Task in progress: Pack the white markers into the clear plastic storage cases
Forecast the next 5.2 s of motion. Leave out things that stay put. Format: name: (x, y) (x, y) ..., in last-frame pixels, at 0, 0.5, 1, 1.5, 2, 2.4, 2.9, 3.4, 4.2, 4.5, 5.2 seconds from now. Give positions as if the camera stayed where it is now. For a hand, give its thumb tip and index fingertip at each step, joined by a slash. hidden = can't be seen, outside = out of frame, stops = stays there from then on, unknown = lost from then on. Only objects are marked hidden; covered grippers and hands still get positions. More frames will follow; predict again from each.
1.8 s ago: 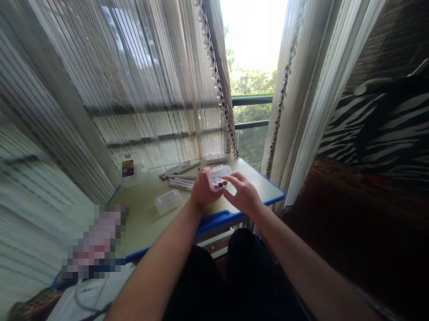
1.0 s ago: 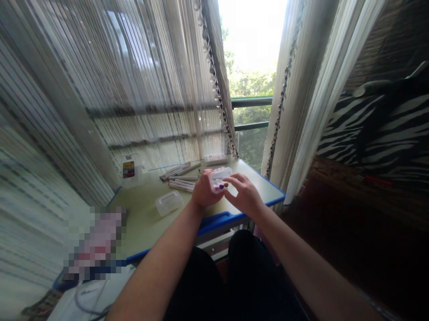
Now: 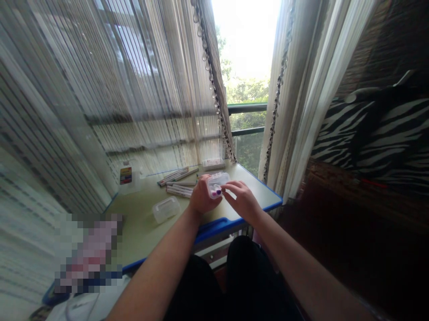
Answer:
clear plastic marker case: (217, 184) (212, 182) (208, 179) (207, 178) (210, 179) (212, 181) (213, 181) stops
white marker with brown cap: (222, 189) (217, 187) (211, 184) (211, 183) (214, 183) (215, 185) (217, 186) (218, 186) stops
white marker with red cap: hidden hidden hidden (227, 188) (233, 177) (235, 192) (250, 186) (242, 185) (229, 185) stops
left hand: (220, 194)/(212, 177) (216, 189)/(206, 174) (210, 189)/(200, 172) (210, 188)/(199, 172) (212, 188)/(201, 172) (215, 190)/(204, 174) (215, 191)/(206, 174) (214, 191)/(207, 175) stops
right hand: (224, 191)/(219, 188) (224, 183)/(221, 175) (222, 185)/(219, 184) (233, 188)/(233, 191) (239, 183)/(238, 181) (235, 184)/(234, 180) (240, 183)/(235, 182) (231, 182)/(232, 182) (221, 185)/(218, 182) (227, 187)/(224, 184) (225, 189)/(223, 184)

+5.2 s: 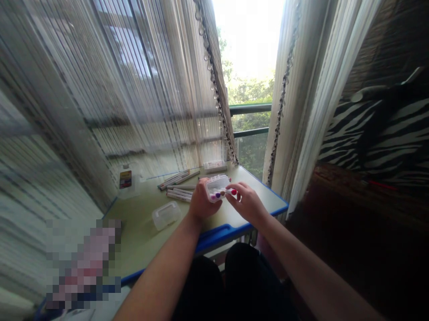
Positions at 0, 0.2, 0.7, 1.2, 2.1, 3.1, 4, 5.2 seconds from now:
clear plastic marker case: (218, 187) (218, 188) (218, 188) (207, 172) (201, 176) (222, 190) (226, 190) (225, 193)
white marker with brown cap: (223, 193) (223, 193) (223, 194) (211, 176) (206, 180) hidden (231, 195) hidden
white marker with red cap: (230, 191) (230, 191) (228, 191) (215, 173) (210, 177) hidden (235, 194) hidden
white marker with teal cap: hidden hidden hidden (218, 184) (223, 178) (234, 192) (272, 191) (241, 197)
left hand: (218, 197)/(211, 180) (219, 198)/(212, 180) (220, 199)/(212, 181) (210, 182)/(199, 165) (207, 185)/(191, 170) (224, 199)/(218, 179) (228, 201)/(221, 182) (228, 204)/(221, 185)
right hand: (228, 195)/(225, 190) (228, 196)/(227, 190) (231, 193)/(226, 190) (227, 178)/(223, 177) (232, 183)/(229, 184) (233, 195)/(229, 192) (275, 195)/(271, 192) (234, 196)/(235, 194)

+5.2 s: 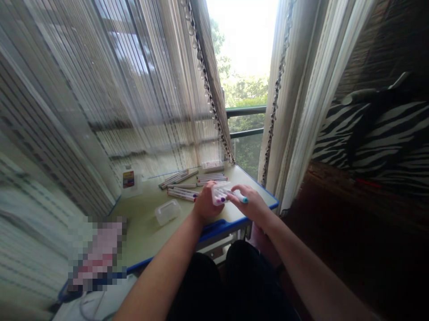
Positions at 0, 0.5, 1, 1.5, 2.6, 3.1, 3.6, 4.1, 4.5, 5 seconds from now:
clear plastic marker case: (221, 192) (217, 188) (216, 188) (218, 191) (215, 189) (215, 191) (206, 181) (205, 182) (207, 183) (213, 186)
white marker with teal cap: (235, 195) (228, 190) (223, 188) (223, 190) (219, 188) (218, 188) (211, 181) (210, 181) (211, 183) hidden
white marker with green cap: hidden hidden hidden hidden hidden hidden hidden hidden (229, 174) (229, 189)
left hand: (224, 201)/(218, 185) (220, 198)/(212, 181) (220, 197)/(210, 180) (222, 199)/(214, 182) (221, 198)/(212, 181) (221, 198)/(212, 181) (211, 190)/(198, 176) (209, 191)/(198, 177) (212, 193)/(200, 178) (217, 194)/(207, 180)
right hand: (229, 194)/(230, 192) (230, 193)/(228, 188) (224, 191)/(223, 187) (227, 195)/(223, 189) (226, 189)/(223, 188) (225, 189)/(223, 189) (225, 178)/(221, 173) (221, 188)/(220, 184) (230, 172)/(231, 170) (240, 193)/(243, 187)

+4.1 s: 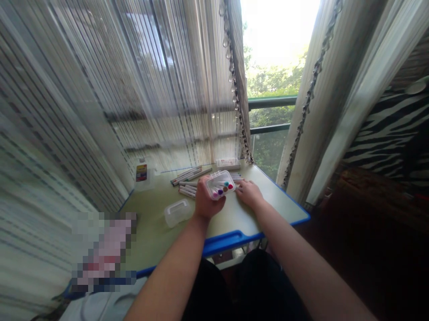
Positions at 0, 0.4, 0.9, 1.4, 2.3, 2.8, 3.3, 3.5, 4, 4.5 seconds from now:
clear plastic marker case: (221, 184) (222, 185) (229, 188) (231, 190) stops
white marker with green cap: hidden (249, 175) (253, 200) (236, 193) (232, 194) (233, 194) (236, 193) (234, 193) stops
left hand: (223, 194)/(212, 177) (228, 197)/(214, 179) (233, 199)/(223, 181) (234, 201)/(225, 183) stops
right hand: (237, 189)/(235, 184) (250, 173)/(251, 170) (267, 206)/(273, 199) (238, 198)/(240, 194) (238, 195)/(233, 191) (237, 195)/(236, 193) (237, 196)/(235, 193) stops

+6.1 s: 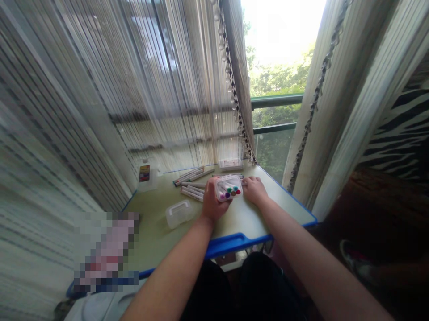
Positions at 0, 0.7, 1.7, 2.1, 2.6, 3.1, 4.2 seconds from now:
clear plastic marker case: (229, 187) (200, 170) (174, 171) (174, 171) (179, 172) (182, 172) (235, 199)
white marker with brown cap: (233, 193) (204, 175) (181, 173) (181, 173) (185, 174) (188, 175) hidden
white marker with red cap: (237, 192) (209, 174) (186, 171) (186, 171) (190, 171) (193, 173) (245, 206)
white marker with teal cap: (235, 188) (207, 170) (181, 168) (181, 168) (186, 169) (189, 170) hidden
white marker with green cap: (229, 189) (201, 172) (175, 171) (176, 171) (180, 172) (183, 173) hidden
white marker with magenta cap: hidden hidden (198, 187) (198, 187) (198, 187) (195, 188) (268, 216)
left hand: (231, 197)/(222, 180) (201, 179)/(192, 162) (180, 179)/(166, 165) (181, 179)/(165, 165) (184, 179)/(170, 165) (186, 181)/(173, 166) (235, 207)/(230, 189)
right hand: (244, 186)/(242, 182) (203, 198)/(201, 192) (210, 193)/(210, 193) (208, 206)/(210, 204) (201, 205)/(201, 190) (197, 201)/(197, 187) (283, 221)/(275, 215)

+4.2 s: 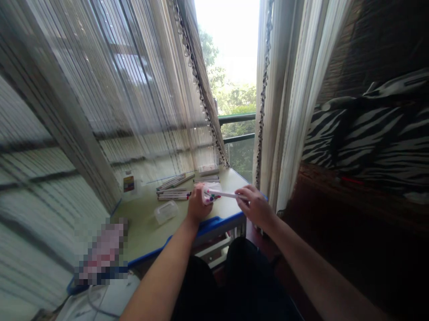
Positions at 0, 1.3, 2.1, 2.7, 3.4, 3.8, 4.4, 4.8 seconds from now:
clear plastic marker case: (210, 193) (215, 195) (219, 192) (215, 194) (209, 189) (191, 170) (194, 178) (193, 178)
white marker with brown cap: hidden hidden hidden hidden (214, 194) (195, 173) (198, 181) (197, 180)
white marker with red cap: (219, 196) hidden hidden hidden (218, 192) (199, 171) (201, 179) (201, 177)
white marker with teal cap: hidden hidden hidden hidden (215, 189) (196, 169) (198, 177) (198, 177)
white marker with green cap: hidden hidden hidden (218, 195) (211, 191) (192, 170) (194, 179) (194, 178)
white marker with magenta cap: (228, 194) (214, 198) (213, 197) (213, 197) (206, 191) (187, 171) (189, 178) (189, 178)
white marker with yellow cap: (206, 181) (206, 181) (206, 181) (206, 181) (206, 181) (206, 181) (209, 181) (209, 158)
left hand: (212, 199)/(207, 185) (216, 201)/(212, 188) (221, 201)/(217, 187) (216, 199)/(210, 186) (214, 196)/(202, 180) (196, 178)/(184, 165) (198, 185)/(186, 170) (197, 184)/(185, 171)
right hand: (238, 197)/(234, 195) (215, 202)/(212, 193) (218, 195)/(215, 191) (220, 197)/(218, 193) (220, 188)/(216, 184) (216, 178)/(209, 174) (217, 184)/(214, 184) (223, 164)/(223, 161)

